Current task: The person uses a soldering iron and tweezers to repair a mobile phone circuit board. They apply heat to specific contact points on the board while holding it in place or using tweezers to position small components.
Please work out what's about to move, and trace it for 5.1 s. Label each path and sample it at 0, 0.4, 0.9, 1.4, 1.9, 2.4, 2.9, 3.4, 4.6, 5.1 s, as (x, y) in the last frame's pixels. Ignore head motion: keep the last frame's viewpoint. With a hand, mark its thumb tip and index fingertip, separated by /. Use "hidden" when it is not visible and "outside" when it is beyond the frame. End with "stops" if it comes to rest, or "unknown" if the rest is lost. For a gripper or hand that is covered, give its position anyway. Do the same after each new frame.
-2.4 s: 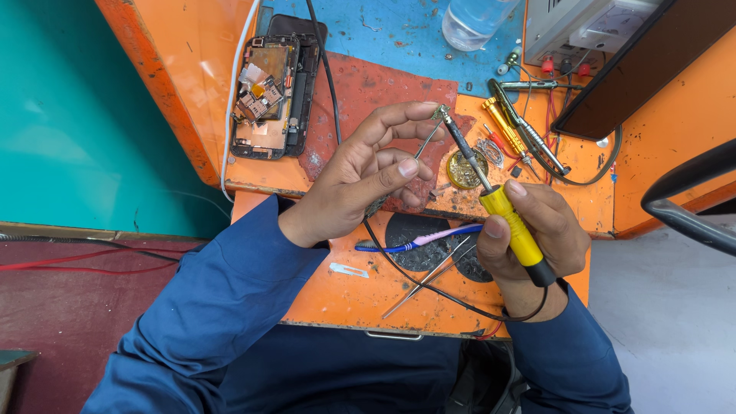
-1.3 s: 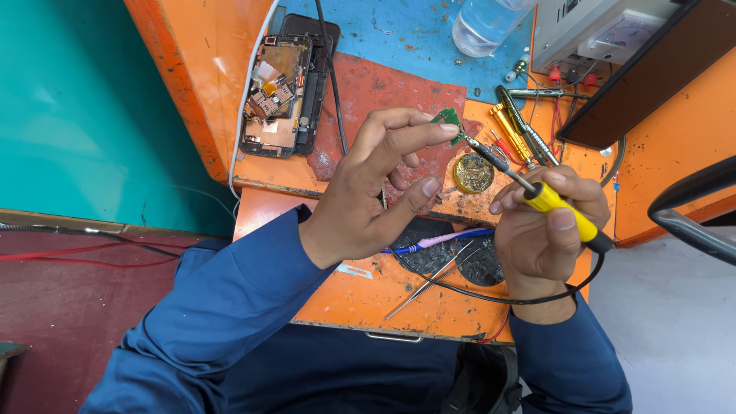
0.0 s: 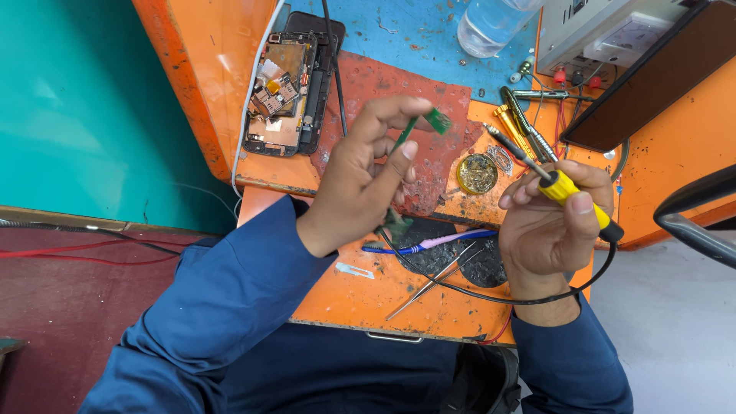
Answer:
yellow-handled soldering iron: (560, 189) (541, 198) (523, 208) (521, 208) (521, 207) (521, 207) (521, 208) (522, 208) (527, 209) (528, 209)
green phone circuit board: (403, 140) (405, 179) (406, 187) stops
left hand: (410, 153)/(421, 112) (421, 153)/(434, 101) (423, 165)/(439, 110) (423, 166)/(439, 121) (422, 165)/(440, 122) (423, 166)/(439, 121) (424, 167)/(440, 120) (422, 166)/(441, 122) stops
right hand: (585, 201)/(561, 177) (556, 210)/(555, 178) (530, 222)/(541, 189) (523, 222)/(532, 189) (524, 222)/(534, 188) (523, 223)/(533, 189) (525, 224)/(534, 190) (525, 225)/(533, 189) (533, 229)/(541, 191) (536, 230)/(543, 192)

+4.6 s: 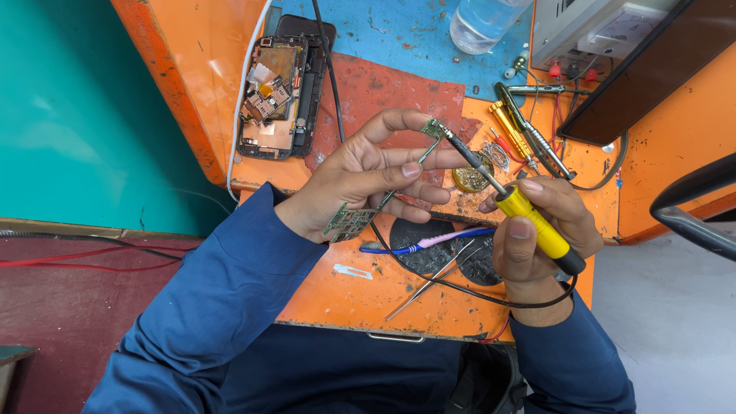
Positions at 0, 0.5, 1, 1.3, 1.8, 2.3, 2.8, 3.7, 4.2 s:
yellow-handled soldering iron: (517, 206) (519, 205) (542, 166) (507, 162) (510, 167) (542, 185) (539, 210) (454, 185) (487, 168)
green phone circuit board: (394, 190) (394, 190) (425, 178) (435, 202) (410, 150) (423, 148) stops
metal tweezers: (430, 281) (430, 281) (430, 281) (430, 281) (430, 281) (430, 281) (459, 261) (390, 200) (384, 160)
left hand: (414, 166)/(432, 123) (412, 168)/(431, 124) (394, 167)/(426, 158) (424, 180)/(441, 181) (411, 188)/(419, 198) (417, 209)/(426, 202) (420, 286)/(434, 266) (406, 203)/(394, 185) (414, 179)/(419, 154)
right hand: (524, 226)/(532, 187) (527, 227)/(534, 188) (549, 200)/(546, 159) (477, 180)/(501, 153) (490, 186)/(502, 162) (530, 218)/(539, 185) (543, 269)/(551, 215) (427, 196)/(435, 188) (444, 196)/(477, 172)

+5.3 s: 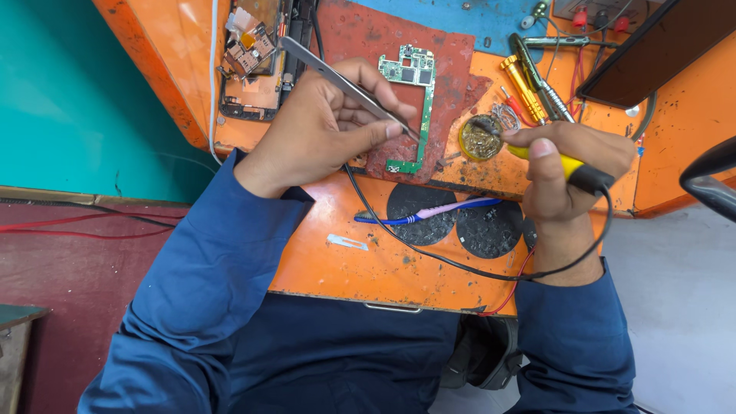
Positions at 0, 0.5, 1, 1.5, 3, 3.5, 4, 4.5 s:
yellow-handled soldering iron: (550, 159) (467, 214) (463, 229) stops
metal tweezers: (348, 87) (321, 128) (322, 132) stops
left hand: (393, 128)/(387, 106) (375, 159)/(369, 145) (366, 163)/(362, 157) stops
right hand: (541, 138)/(515, 138) (448, 212)/(465, 205) (450, 221)/(460, 223) (444, 224)/(454, 224) stops

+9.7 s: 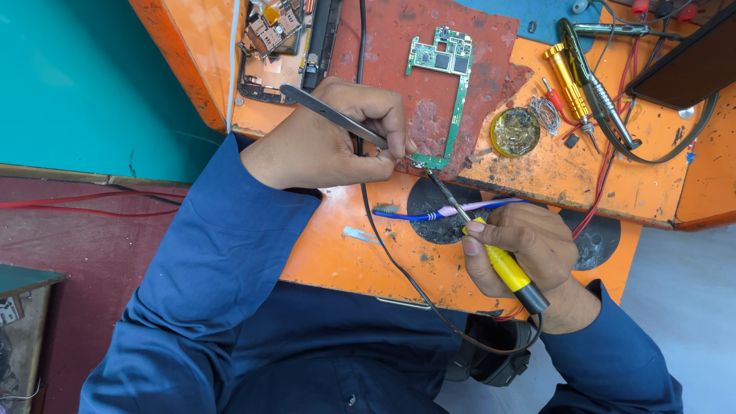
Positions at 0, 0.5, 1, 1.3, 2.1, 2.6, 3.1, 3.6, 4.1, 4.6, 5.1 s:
yellow-handled soldering iron: (483, 236) (485, 235) (484, 233) (485, 233) (486, 232) (483, 233) (474, 237) (450, 246) (451, 245) (452, 245) (445, 246)
right hand: (468, 229)/(479, 228) (470, 229)/(480, 228) (472, 227)/(481, 226) (470, 228)/(481, 226) (472, 227)/(484, 224) (470, 228)/(482, 229) (466, 231)/(473, 237) (430, 243)/(449, 247) (432, 242)/(450, 249) (432, 243)/(448, 246) (425, 248)/(441, 245)

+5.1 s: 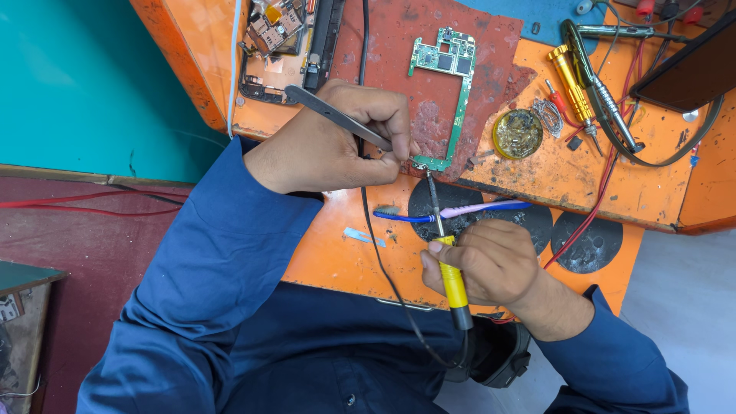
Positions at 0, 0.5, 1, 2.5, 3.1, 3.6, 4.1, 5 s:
yellow-handled soldering iron: (446, 248) (422, 249) (417, 247) (421, 248) (422, 250) (425, 250) (491, 219) (578, 168)
right hand: (426, 250)/(442, 247) (399, 255)/(417, 244) (392, 259)/(412, 244) (397, 258)/(415, 246) (397, 261)/(417, 249) (398, 261)/(421, 251) (479, 222)/(507, 203) (583, 167)/(589, 163)

